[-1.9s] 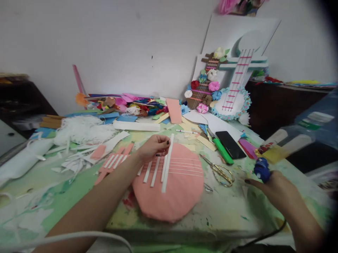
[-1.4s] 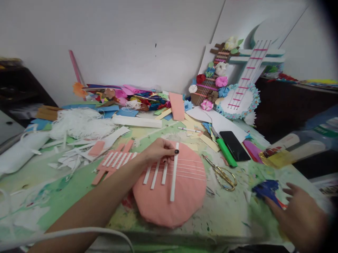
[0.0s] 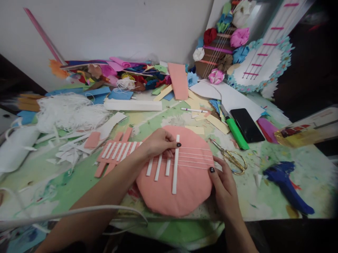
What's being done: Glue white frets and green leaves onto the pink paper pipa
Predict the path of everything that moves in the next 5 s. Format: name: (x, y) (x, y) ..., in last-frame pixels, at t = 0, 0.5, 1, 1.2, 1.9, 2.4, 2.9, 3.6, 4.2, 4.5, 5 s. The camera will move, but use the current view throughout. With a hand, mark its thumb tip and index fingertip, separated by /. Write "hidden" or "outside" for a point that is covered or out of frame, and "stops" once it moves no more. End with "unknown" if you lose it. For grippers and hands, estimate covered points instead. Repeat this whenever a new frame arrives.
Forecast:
long white fret strip: (176, 164) (177, 165) (177, 166) (177, 166) (178, 166) (179, 167) (179, 168) (186, 147) (189, 153) (187, 152) (180, 135)
pink paper pipa: (171, 169) (171, 170) (171, 170) (172, 169) (172, 170) (172, 170) (170, 170) (180, 132) (189, 133) (184, 131) (180, 118)
left hand: (182, 146)/(175, 150) (181, 146)/(175, 150) (181, 146)/(176, 151) (181, 146)/(175, 151) (183, 147)/(176, 151) (183, 148)/(177, 151) (173, 131)/(169, 142) (155, 151)/(146, 132) (165, 161)/(141, 128) (151, 152)/(138, 124) (159, 151)/(141, 114)
right hand: (211, 169)/(211, 158) (211, 168)/(211, 158) (211, 168)/(211, 158) (212, 169)/(211, 158) (211, 168)/(210, 158) (212, 169)/(210, 158) (213, 170)/(204, 160) (197, 185)/(207, 168) (190, 190)/(205, 170) (183, 191)/(195, 169) (195, 178)/(186, 169)

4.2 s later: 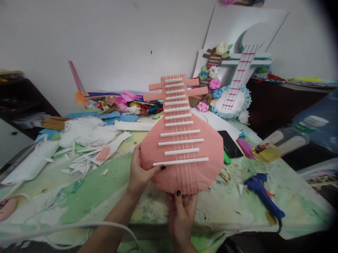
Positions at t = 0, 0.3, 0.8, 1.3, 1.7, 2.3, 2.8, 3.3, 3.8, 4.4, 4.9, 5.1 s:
long white fret strip: (181, 162) (180, 161) (174, 148) (172, 154) (174, 156) (173, 157) (173, 158) (174, 159) (173, 157) (169, 161) stops
pink paper pipa: (181, 146) (178, 145) (174, 136) (175, 142) (177, 144) (176, 145) (176, 146) (176, 146) (174, 147) (171, 150) stops
left hand: (164, 163)/(148, 142) (155, 157)/(145, 140) (160, 158)/(148, 132) (157, 157)/(151, 134) (154, 150)/(151, 135) (153, 152)/(151, 137) (161, 157)/(150, 138) (162, 156)/(152, 140) (161, 157)/(147, 136) (164, 160)/(142, 135) (156, 156)/(139, 134) (154, 155)/(140, 135)
right hand: (181, 190)/(195, 178) (176, 191)/(186, 177) (185, 178)/(179, 175) (204, 151)/(206, 140) (202, 155)/(209, 142) (195, 158)/(208, 144) (191, 158)/(208, 144) (191, 157)/(209, 144) (193, 156)/(205, 146) (185, 162)/(205, 149) (192, 159)/(206, 147) (194, 159)/(207, 147)

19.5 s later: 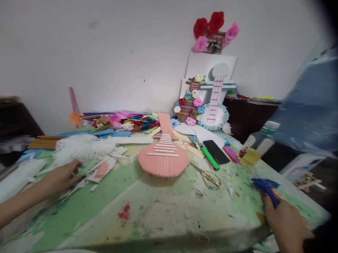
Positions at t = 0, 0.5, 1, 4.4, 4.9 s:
blue hot glue gun: hidden (262, 185) (267, 190) stops
light green paper strip: hidden hidden (105, 135) (145, 160) (154, 164)

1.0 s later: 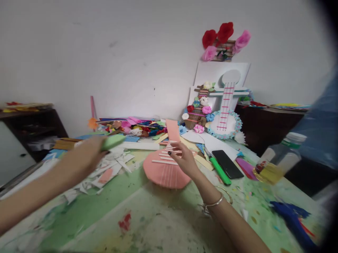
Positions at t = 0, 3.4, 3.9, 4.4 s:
light green paper strip: (113, 141) (149, 168) (158, 173) (148, 165)
left hand: (119, 151)/(118, 148) (153, 142)/(153, 143) (154, 158)/(155, 151) (154, 155)/(155, 148)

